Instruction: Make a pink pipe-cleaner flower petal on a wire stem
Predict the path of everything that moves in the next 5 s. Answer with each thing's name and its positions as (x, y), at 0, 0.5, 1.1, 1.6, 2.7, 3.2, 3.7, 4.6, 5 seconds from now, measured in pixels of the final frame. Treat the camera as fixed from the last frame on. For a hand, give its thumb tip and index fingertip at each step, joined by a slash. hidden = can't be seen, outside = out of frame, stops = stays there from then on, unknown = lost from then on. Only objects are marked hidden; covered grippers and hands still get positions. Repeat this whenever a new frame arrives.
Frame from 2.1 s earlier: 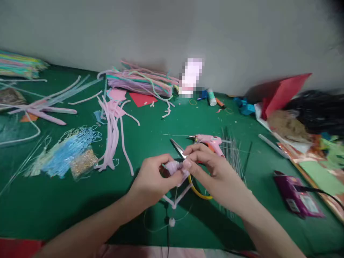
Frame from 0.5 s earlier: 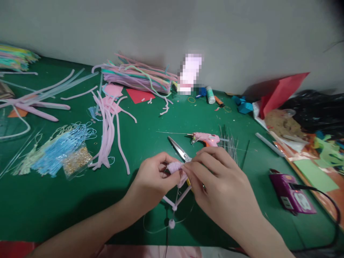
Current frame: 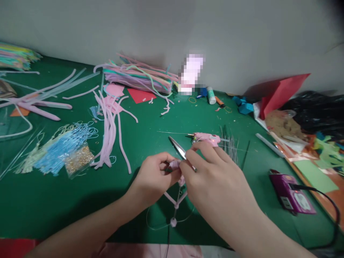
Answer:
pink pipe-cleaner petal on wire stem: (178, 170) (182, 175) (185, 176) (187, 175) (185, 168) (181, 161) (181, 156) (179, 167) (182, 164)
left hand: (185, 176)/(180, 170) (186, 172)/(183, 168) (188, 173)/(183, 175) (187, 170)/(183, 167) (183, 151)/(181, 158) (188, 162)/(189, 152) (186, 160)/(184, 163) (187, 164)/(184, 168) (190, 162)/(185, 166)
right hand: (191, 167)/(186, 172) (185, 164)/(182, 167) (183, 170)/(182, 166) (192, 157)/(190, 173) (188, 161)/(184, 159) (192, 152)/(188, 151) (187, 162)/(185, 158) (201, 158)/(196, 162) (200, 167)/(197, 167)

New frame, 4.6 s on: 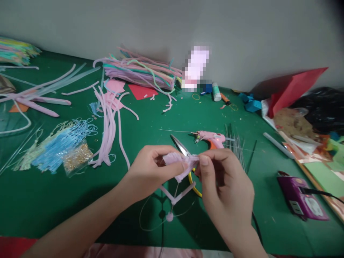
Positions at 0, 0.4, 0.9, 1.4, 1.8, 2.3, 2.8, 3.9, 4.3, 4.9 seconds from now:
pink pipe-cleaner petal on wire stem: (182, 168) (185, 166) (187, 167) (186, 169) (186, 170) (189, 177) (188, 172) (189, 176) stops
left hand: (190, 165)/(187, 170) (193, 163)/(188, 167) (191, 165)/(187, 167) (190, 166)/(186, 168) (191, 171)/(187, 172) (191, 175)/(187, 177) (190, 170)/(186, 173) (195, 173)/(189, 169) (195, 169)/(188, 168) (193, 176)/(186, 170)
right hand: (205, 159)/(200, 163) (204, 169)/(201, 169) (198, 178)/(195, 176) (202, 182)/(203, 178) (196, 180)/(191, 179) (199, 163)/(199, 170) (210, 164)/(206, 161) (194, 170)/(189, 166) (193, 171)/(191, 164) (192, 175)/(191, 168)

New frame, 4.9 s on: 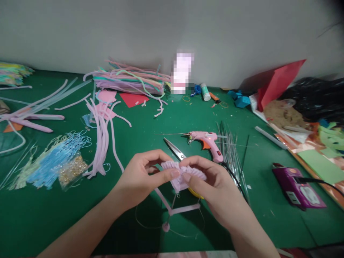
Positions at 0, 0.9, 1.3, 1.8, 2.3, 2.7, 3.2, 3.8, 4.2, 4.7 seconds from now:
pink pipe-cleaner petal on wire stem: (180, 178) (173, 172) stops
left hand: (182, 178)/(175, 172) (170, 157)/(182, 162) (177, 167)/(183, 164) (176, 166)/(178, 162) (178, 167)/(177, 165) (177, 167)/(178, 165) (178, 168)/(179, 166) (179, 170)/(179, 165) (180, 171)/(179, 166) (177, 167)/(178, 164)
right hand: (181, 177)/(180, 170) (178, 167)/(186, 157) (184, 173)/(185, 170) (187, 182)/(184, 185) (190, 169)/(188, 164) (186, 173)/(180, 167) (185, 177)/(179, 172) (184, 179)/(179, 172) (185, 179)/(181, 174) (187, 177)/(184, 168)

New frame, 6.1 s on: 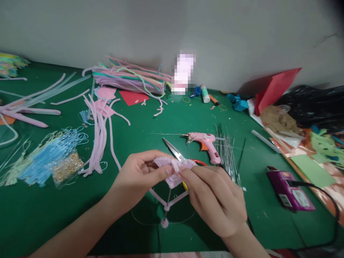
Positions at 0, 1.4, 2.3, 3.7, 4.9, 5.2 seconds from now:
pink pipe-cleaner petal on wire stem: (174, 174) (181, 182) (170, 176) (176, 183) (179, 175) (178, 175)
left hand: (179, 170)/(179, 164) (179, 179)/(177, 175) (173, 171)/(174, 170) (181, 179)/(176, 177) (181, 178)/(180, 171) (180, 179)/(178, 174)
right hand: (192, 182)/(181, 173) (179, 168)/(183, 172) (187, 170)/(181, 169) (183, 168)/(180, 174) (178, 167)/(179, 171) (179, 165)/(177, 168)

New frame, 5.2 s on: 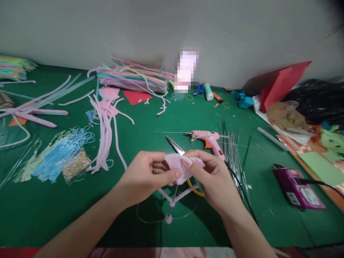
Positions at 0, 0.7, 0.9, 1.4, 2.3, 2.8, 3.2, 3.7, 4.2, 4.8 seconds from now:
pink pipe-cleaner petal on wire stem: (183, 171) (179, 178) (180, 179) (180, 182) (172, 180) (175, 182) (179, 175) (177, 162) (172, 167) (169, 172)
left hand: (184, 175)/(183, 171) (184, 173)/(179, 177) (183, 174)/(175, 178) (184, 174)/(174, 181) (175, 169)/(176, 178) (178, 169)/(176, 178) (179, 171)/(186, 163) (175, 161)/(167, 159) (173, 154)/(168, 159) (170, 162)/(166, 163)
right hand: (183, 161)/(181, 165) (185, 165)/(183, 168) (184, 162)/(184, 169) (183, 162)/(184, 170) (185, 187)/(177, 183) (180, 171)/(181, 175) (188, 165)/(183, 161) (183, 161)/(178, 153) (176, 164)/(177, 154) (168, 172)/(175, 166)

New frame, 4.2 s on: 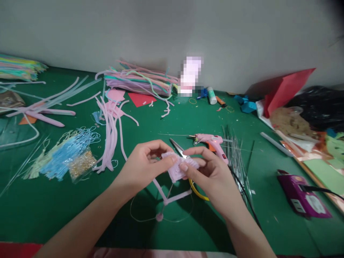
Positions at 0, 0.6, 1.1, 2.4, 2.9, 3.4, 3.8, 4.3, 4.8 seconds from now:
pink pipe-cleaner petal on wire stem: (178, 169) (174, 173) (179, 171) (184, 173) (181, 173) (181, 163) (176, 167) (171, 175) (172, 172)
left hand: (179, 156)/(174, 160) (176, 163)/(172, 164) (177, 162)/(171, 167) (177, 157)/(176, 166) (175, 157)/(172, 166) (171, 149)/(171, 153) (176, 157)/(171, 163) (171, 164)/(169, 170) (165, 159)/(166, 160)
right hand: (181, 165)/(182, 156) (174, 173)/(180, 167) (180, 157)/(181, 164) (186, 162)/(187, 169) (182, 157)/(183, 165) (186, 156)/(185, 157) (182, 156)/(180, 159) (173, 166)/(174, 170) (180, 158)/(177, 164)

